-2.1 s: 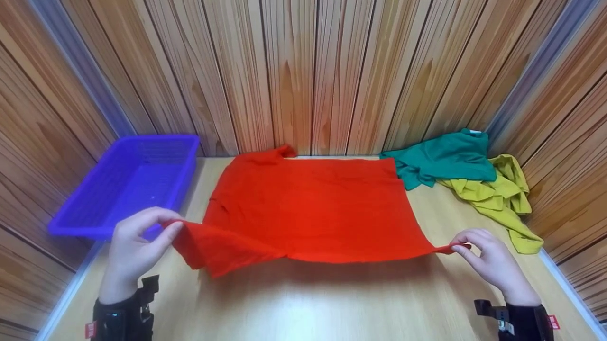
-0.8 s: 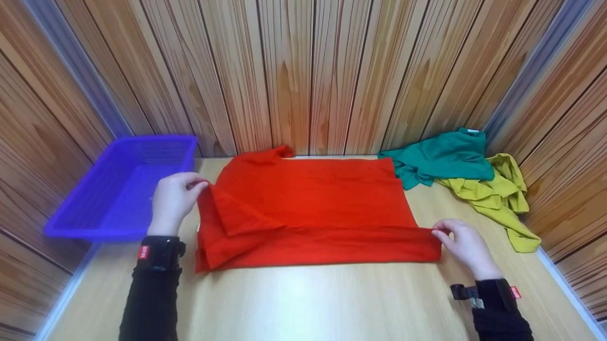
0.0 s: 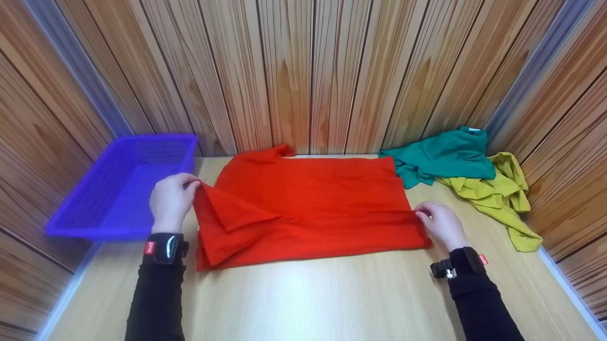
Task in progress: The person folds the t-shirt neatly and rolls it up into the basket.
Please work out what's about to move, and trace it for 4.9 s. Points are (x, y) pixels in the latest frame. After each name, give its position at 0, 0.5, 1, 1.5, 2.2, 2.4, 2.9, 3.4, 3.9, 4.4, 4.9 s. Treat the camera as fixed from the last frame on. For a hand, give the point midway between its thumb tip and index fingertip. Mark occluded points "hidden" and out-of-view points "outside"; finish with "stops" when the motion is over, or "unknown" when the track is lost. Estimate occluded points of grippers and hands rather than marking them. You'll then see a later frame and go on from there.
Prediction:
red t-shirt: (311, 209) (311, 209) (311, 209) (311, 208) (310, 209) (310, 209) (310, 209) (310, 210) (310, 217) (308, 226) (307, 235)
left hand: (202, 181) (206, 181) (223, 172) (234, 171) (223, 195) (221, 207) (221, 240) (219, 257) (211, 264) (203, 277) (196, 289)
right hand: (421, 213) (418, 211) (416, 213) (416, 213) (417, 211) (417, 215) (414, 231) (412, 241) (416, 253) (419, 266) (416, 271)

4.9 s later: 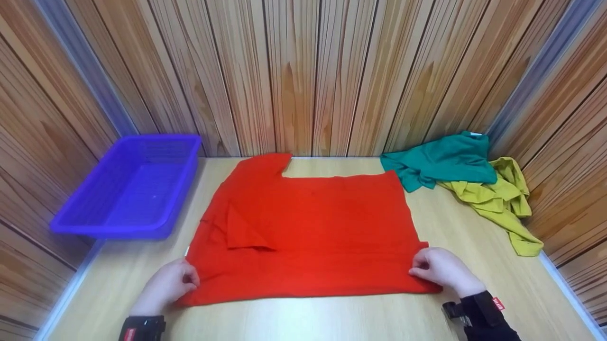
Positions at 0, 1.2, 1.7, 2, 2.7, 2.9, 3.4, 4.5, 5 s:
left hand: (198, 288) (239, 243) (245, 222) (264, 212) (250, 221) (242, 220) (233, 229) (231, 235) (232, 235)
right hand: (417, 273) (416, 273) (416, 272) (416, 272) (414, 259) (407, 239) (397, 229) (404, 236) (405, 242)

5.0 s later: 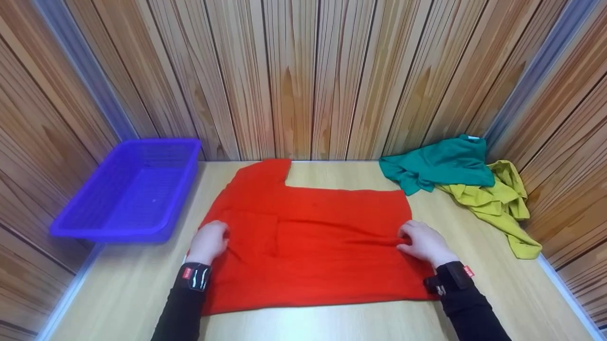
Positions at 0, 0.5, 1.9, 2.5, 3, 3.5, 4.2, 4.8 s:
left hand: (231, 238) (231, 239) (221, 212) (221, 209) (222, 209) (241, 251) (241, 268) (238, 216)
right hand: (404, 244) (403, 221) (409, 207) (410, 207) (415, 201) (422, 205) (420, 210) (419, 211)

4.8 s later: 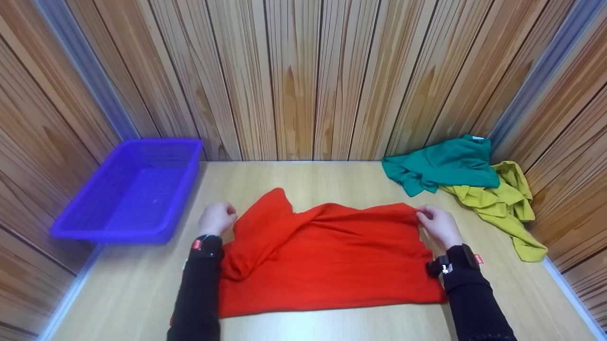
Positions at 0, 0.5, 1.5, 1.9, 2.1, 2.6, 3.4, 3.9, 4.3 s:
left hand: (239, 217) (241, 219) (279, 245) (262, 216) (260, 221) (264, 221) (261, 213) (231, 175) unknown
right hand: (422, 213) (422, 213) (422, 214) (421, 214) (420, 215) (424, 208) (420, 204) (423, 182) unknown

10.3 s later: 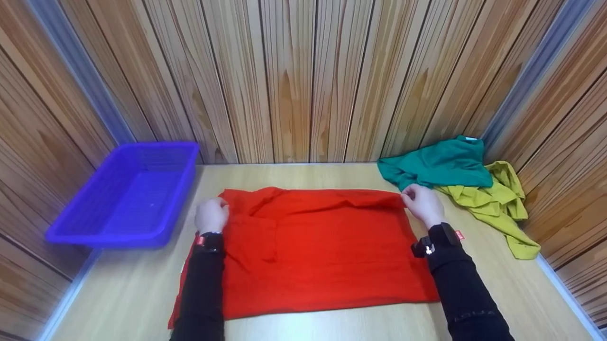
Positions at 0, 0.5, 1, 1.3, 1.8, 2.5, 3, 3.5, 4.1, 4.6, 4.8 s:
left hand: (230, 206) (236, 214) (234, 213) (233, 191) (235, 189) (230, 219) (228, 237) (222, 234) (207, 200) (206, 172) (205, 161)
right hand: (408, 196) (407, 197) (408, 198) (408, 199) (409, 198) (408, 199) (408, 201) (408, 204) (411, 186) (414, 178) (415, 177)

